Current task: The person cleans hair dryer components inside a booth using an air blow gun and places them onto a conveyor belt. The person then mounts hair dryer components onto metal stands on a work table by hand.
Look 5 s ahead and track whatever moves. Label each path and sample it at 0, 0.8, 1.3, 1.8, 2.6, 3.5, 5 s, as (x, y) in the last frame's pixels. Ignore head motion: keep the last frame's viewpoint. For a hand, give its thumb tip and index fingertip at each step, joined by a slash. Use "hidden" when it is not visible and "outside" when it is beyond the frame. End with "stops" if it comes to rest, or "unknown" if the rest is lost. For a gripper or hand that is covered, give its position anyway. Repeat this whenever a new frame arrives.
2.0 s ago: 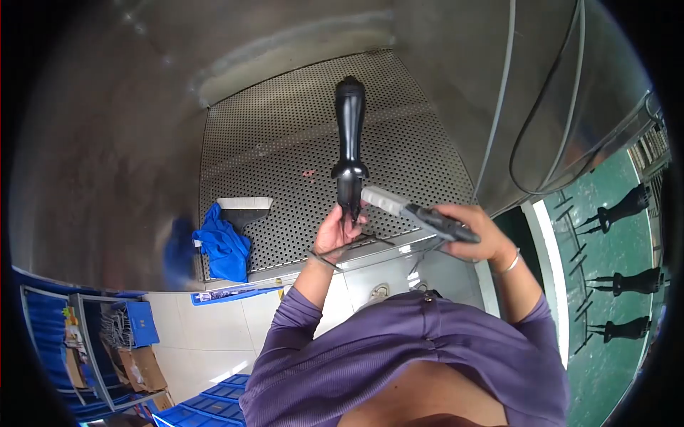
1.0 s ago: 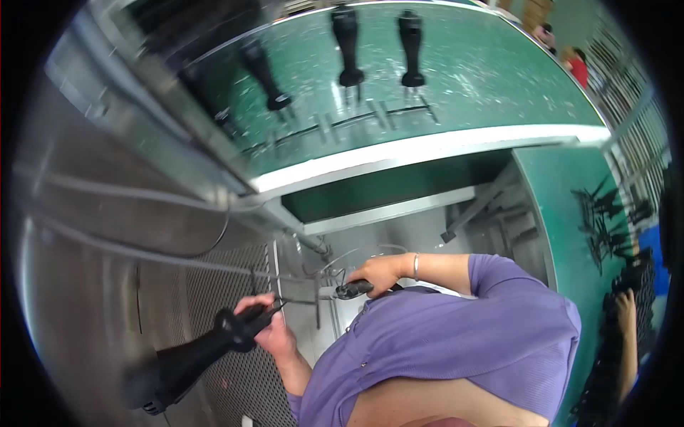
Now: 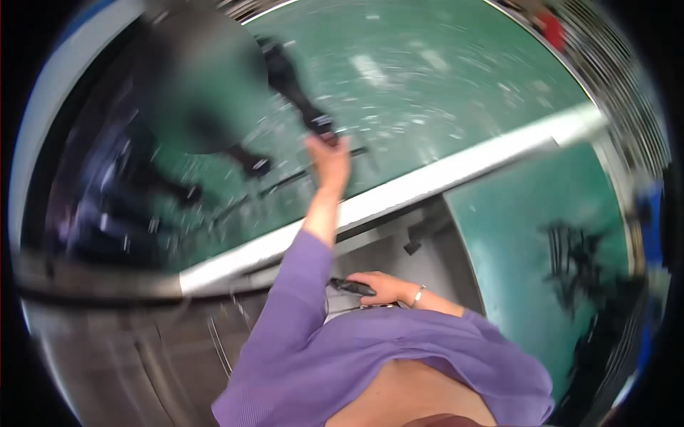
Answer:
air blow gun: (353, 286) (277, 295) (194, 403) hidden hidden hidden hidden
black hair dryer housing with metal stand: (299, 98) (265, 134) stops
black hair dryer housing: hidden hidden hidden hidden hidden (602, 359) (576, 203)
black two-pronged metal stand: hidden hidden hidden (579, 321) (600, 308) (552, 396) (534, 281)
left hand: (343, 138)/(324, 136) (317, 318)/(289, 291) (190, 386)/(197, 392) (209, 279)/(204, 284) (397, 308)/(385, 286) (587, 305)/(601, 280) (562, 282)/(569, 237)
right hand: (362, 304)/(346, 283) (289, 326)/(268, 294) (267, 353)/(251, 349) (326, 297)/(322, 281) (598, 298)/(609, 295) (535, 384)/(558, 392) (546, 270)/(563, 267)

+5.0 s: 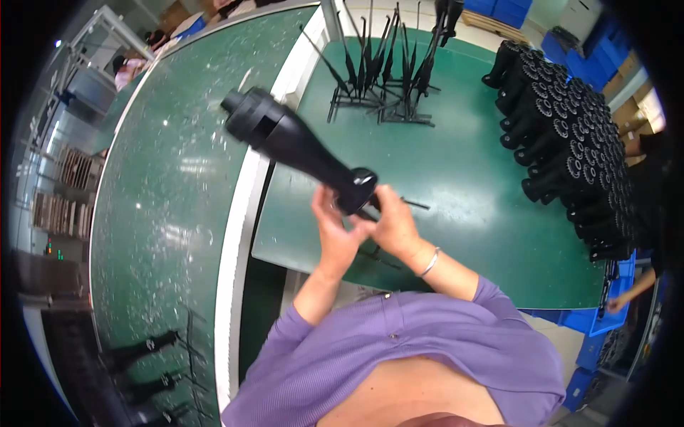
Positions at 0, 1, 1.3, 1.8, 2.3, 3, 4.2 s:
black hair dryer housing: (299, 147) (220, 27) stops
black hair dryer housing: (532, 124) (532, 124) (532, 124) (550, 170) (490, 71) (237, 177) (195, 54)
black two-pronged metal stand: (379, 219) (252, 64) stops
black two-pronged metal stand: hidden (460, 131) (490, 189) (556, 270) (542, 237) (326, 233) (235, 97)
left hand: (371, 215)/(325, 182) (205, 150)/(188, 151) (418, 150)/(413, 131) (551, 197)/(545, 178) (540, 117)/(533, 60) (322, 213)/(318, 198) (223, 75)/(225, 76)
right hand: (354, 220)/(371, 192) (458, 138)/(477, 124) (485, 198)/(501, 188) (542, 258)/(569, 264) (522, 244)/(536, 214) (347, 257)/(338, 207) (414, 157)/(429, 133)

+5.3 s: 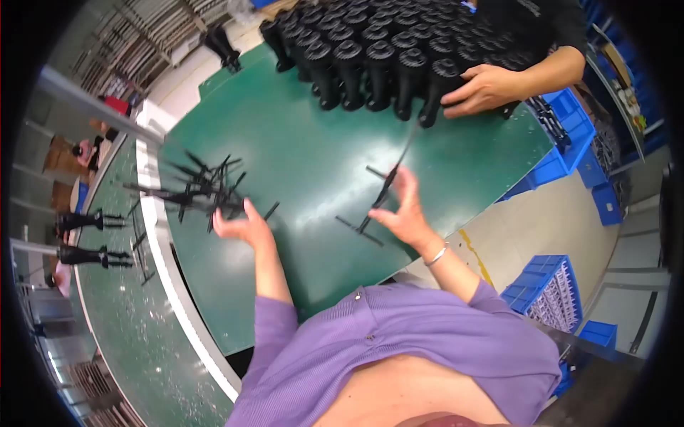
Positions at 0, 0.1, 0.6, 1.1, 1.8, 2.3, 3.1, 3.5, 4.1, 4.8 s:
black hair dryer housing: (438, 91) (438, 91) (451, 83) (477, 115) (439, 98) (247, 191) (144, 277) (115, 380) (96, 278) (90, 247)
black two-pronged metal stand: (379, 201) (384, 192) (495, 194) (510, 173) (527, 194) (372, 208) (221, 301) (153, 352) (139, 282) (131, 260)
black two-pronged metal stand: (227, 208) (232, 203) (232, 203) (232, 203) (232, 203) (232, 203) (232, 203) (232, 203) (234, 210) (410, 184)
left hand: (246, 204)/(220, 213) (289, 193)/(262, 193) (451, 110)/(433, 87) (464, 144)/(439, 115) (440, 117)/(478, 95) (285, 206)/(304, 175) (225, 326)/(196, 317) (142, 352)/(141, 347) (135, 280)/(135, 275) (278, 224)/(272, 209)
right hand: (373, 212)/(397, 170) (371, 210)/(384, 166) (478, 202)/(497, 174) (494, 177)/(514, 154) (518, 205)/(529, 180) (361, 221)/(358, 188) (218, 308)/(206, 284) (213, 325)/(190, 319) (236, 218)/(232, 212) (399, 196)/(412, 181)

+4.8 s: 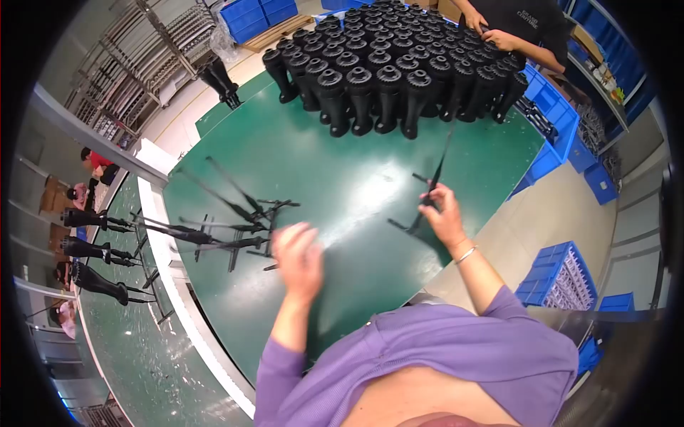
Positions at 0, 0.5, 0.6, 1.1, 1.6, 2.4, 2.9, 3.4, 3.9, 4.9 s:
black hair dryer housing: (414, 104) (418, 93) (419, 97) (319, 151) (156, 287) (186, 351) (178, 379) (164, 421) (121, 374) (105, 335)
black two-pronged metal stand: (430, 195) (456, 192) (473, 184) (461, 160) (391, 231) (319, 279) (283, 314) (228, 378) (170, 361) (153, 329)
black two-pronged metal stand: hidden hidden hidden hidden hidden (251, 211) (251, 211) (251, 211) (247, 220) (364, 237)
black two-pronged metal stand: hidden hidden hidden hidden hidden (244, 238) (244, 238) (244, 238) (240, 237) (335, 241)
left hand: (317, 246)/(312, 231) (429, 118)/(412, 110) (434, 112)/(421, 105) (313, 178)/(289, 134) (189, 290)/(155, 238) (235, 326)/(206, 303) (230, 355)/(210, 340) (201, 386)/(199, 379) (147, 361)/(151, 357) (353, 242)/(331, 228)
right hand: (421, 207)/(431, 192) (446, 196)/(473, 168) (468, 184)/(489, 162) (448, 159)/(473, 132) (394, 251)/(367, 213) (318, 302)/(282, 275) (283, 332)/(249, 317) (270, 326)/(243, 301) (245, 246)/(246, 196) (366, 246)/(368, 233)

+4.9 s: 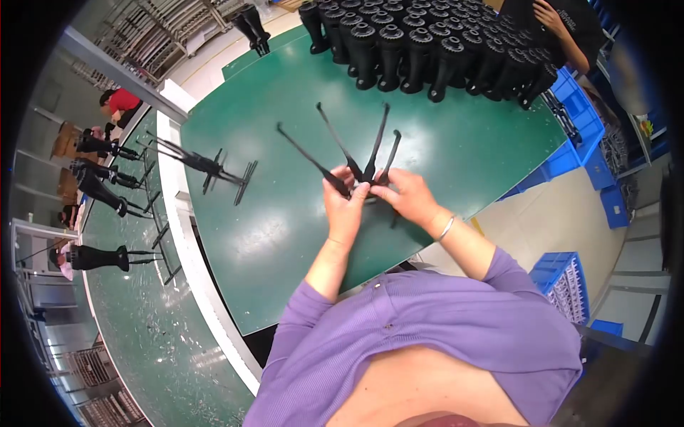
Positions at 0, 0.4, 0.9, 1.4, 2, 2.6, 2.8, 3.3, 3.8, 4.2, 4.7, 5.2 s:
black hair dryer housing: (445, 67) (445, 67) (445, 67) (445, 67) (442, 60) (455, 29) (343, 134) (191, 357) (173, 396) (130, 377) (99, 290) hidden
black two-pronged metal stand: (376, 179) (436, 143) (449, 135) (514, 129) (521, 138) (468, 133) (414, 169) (264, 299) (218, 339) (186, 356) (157, 282) hidden
black two-pronged metal stand: (346, 181) (399, 176) (425, 170) (305, 156) (296, 152) (296, 152) (296, 152) (296, 152) (296, 152) (296, 152) (296, 152) (330, 149)
left hand: (364, 185)/(344, 168) (401, 172)/(396, 170) (432, 162)/(429, 161) (303, 148)/(300, 149) (451, 84)/(429, 71) (469, 79)/(426, 54) (405, 164)/(345, 131) (233, 333)/(208, 312) (206, 350)/(192, 345) (162, 355)/(167, 353) (133, 279)/(136, 277) (166, 319)/(156, 321)
right hand: (377, 190)/(381, 178) (435, 147)/(438, 147) (448, 143)/(455, 136) (500, 139)/(509, 136) (507, 152)/(514, 124) (460, 147)/(465, 117) (406, 186)/(404, 149) (269, 318)/(249, 301) (233, 349)/(203, 340) (267, 249)/(257, 239) (308, 174)/(319, 136) (319, 160)/(325, 130)

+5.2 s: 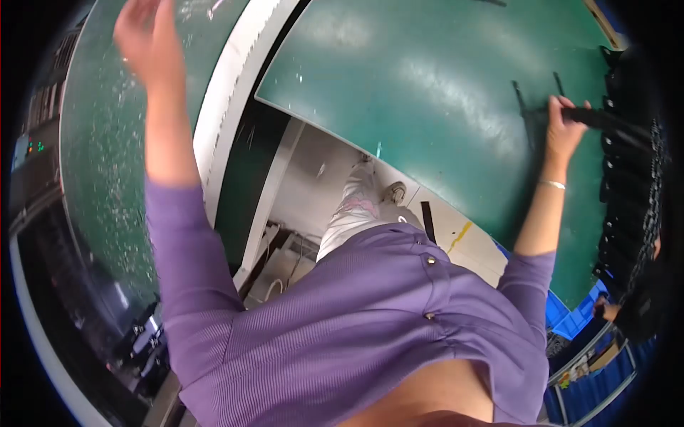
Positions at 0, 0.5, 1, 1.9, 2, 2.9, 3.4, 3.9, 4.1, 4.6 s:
black hair dryer housing: hidden hidden hidden hidden hidden (641, 238) (637, 217) hidden hidden (655, 202)
black two-pronged metal stand: (572, 115) (579, 146) (582, 150) (588, 167) (584, 196) (573, 284) (581, 301) (601, 292) (603, 287) (558, 232)
bunch of black metal stands: hidden hidden hidden (310, 232) (310, 258) (573, 31) (584, 20) stops
left hand: outside (273, 129)/(261, 120) (289, 120)/(279, 108) (340, 264)/(338, 262) (340, 297)/(328, 287) unknown
right hand: (552, 98)/(579, 100) (567, 132)/(577, 125) (568, 136)/(582, 127) (570, 161)/(599, 154) (568, 186)/(598, 175) (561, 272)/(582, 277) (570, 288)/(588, 296) (590, 286)/(606, 280) (588, 284)/(608, 273) (532, 225)/(568, 195)

